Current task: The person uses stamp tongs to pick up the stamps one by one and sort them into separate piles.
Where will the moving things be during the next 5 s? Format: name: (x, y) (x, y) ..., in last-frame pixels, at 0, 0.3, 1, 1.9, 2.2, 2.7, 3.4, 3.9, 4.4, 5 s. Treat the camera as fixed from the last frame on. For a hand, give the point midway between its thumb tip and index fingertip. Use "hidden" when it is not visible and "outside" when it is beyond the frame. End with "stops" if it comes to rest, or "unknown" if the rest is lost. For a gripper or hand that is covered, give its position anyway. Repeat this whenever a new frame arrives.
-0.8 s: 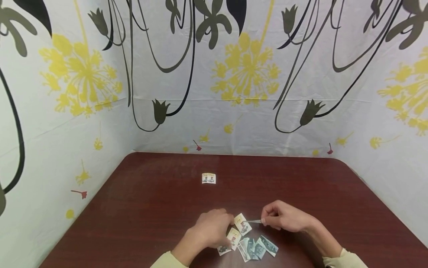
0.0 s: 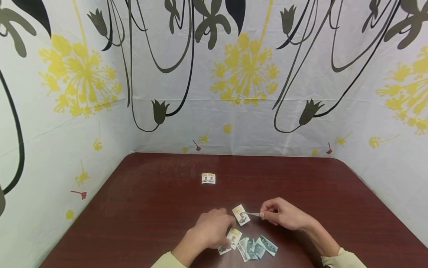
metal stamp tongs: (255, 214) (255, 211) (254, 208) (250, 203) (250, 201) (247, 198) (244, 196) (241, 192) (239, 189) (238, 188)
white and yellow stamp: (241, 215) (241, 211) (240, 207) (236, 201) (236, 200) (235, 196) (232, 193) (228, 190) (227, 186) (226, 185)
right hand: (266, 219) (266, 216) (264, 212) (259, 208) (259, 206) (257, 204) (253, 201) (249, 197) (247, 194) (245, 192)

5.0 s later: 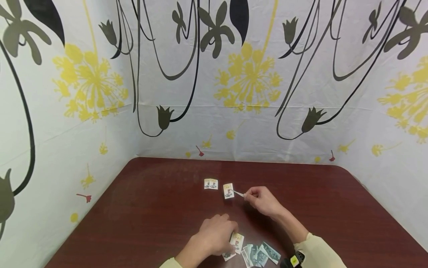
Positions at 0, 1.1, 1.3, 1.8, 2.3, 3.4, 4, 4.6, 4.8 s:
metal stamp tongs: (240, 194) (238, 191) (238, 190) (235, 189) (233, 187) (231, 187) (228, 185) stops
white and yellow stamp: (229, 191) (226, 188) (226, 188) (224, 186) (223, 185) (221, 184) stops
right hand: (248, 198) (246, 196) (246, 195) (243, 193) (242, 192) (239, 191) (236, 189) stops

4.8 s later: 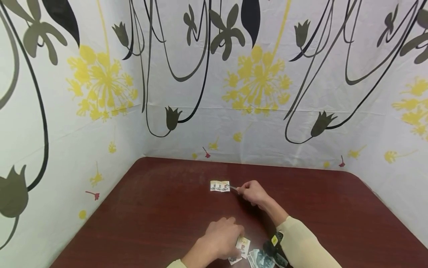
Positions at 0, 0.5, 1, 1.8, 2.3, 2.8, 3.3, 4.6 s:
metal stamp tongs: (233, 188) (234, 188) (239, 189) (249, 202) (256, 225) (259, 237) (258, 240) (260, 233)
white and yellow stamp: (243, 246) (243, 246) (243, 246) (243, 246) (243, 246) (243, 244) (243, 242) (247, 235)
right hand: (242, 192) (243, 193) (249, 194) (259, 208) (270, 230) (274, 240) (273, 242) (274, 237)

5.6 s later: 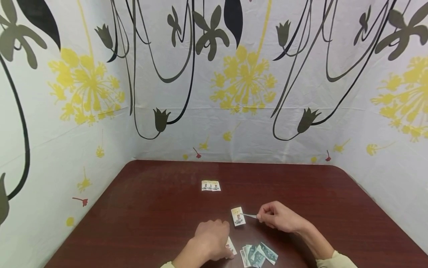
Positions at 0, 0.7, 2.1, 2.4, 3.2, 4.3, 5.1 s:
metal stamp tongs: (251, 216) (250, 204) (242, 192) (242, 191) (240, 188) (237, 186) (235, 184)
white and yellow stamp: (238, 217) (237, 203) (230, 191) (230, 190) (228, 187) (225, 185) (225, 183)
right hand: (262, 221) (261, 209) (253, 197) (252, 196) (250, 192) (247, 190) (246, 188)

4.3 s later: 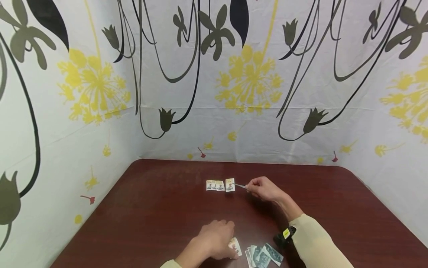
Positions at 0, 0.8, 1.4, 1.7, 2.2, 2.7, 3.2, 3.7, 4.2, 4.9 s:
metal stamp tongs: (241, 186) (240, 184) (239, 184) (236, 184) (234, 185) (234, 186) (238, 187) (244, 190) (246, 197) (249, 222)
right hand: (252, 190) (250, 188) (249, 187) (246, 187) (245, 188) (244, 188) (249, 190) (255, 193) (258, 201) (263, 224)

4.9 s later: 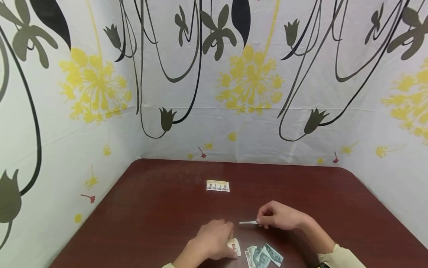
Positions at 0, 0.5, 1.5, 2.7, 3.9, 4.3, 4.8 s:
metal stamp tongs: (249, 223) (250, 237) (247, 240) (254, 226) (255, 215) (257, 221) (259, 224)
white and yellow stamp: (234, 247) (234, 247) (235, 246) (241, 229) (244, 227) (243, 229) (245, 231)
left hand: (236, 250) (237, 250) (237, 249) (236, 245) (256, 259) (258, 259) (252, 241)
right hand: (263, 224) (263, 236) (260, 240) (267, 227) (269, 219) (272, 223) (274, 226)

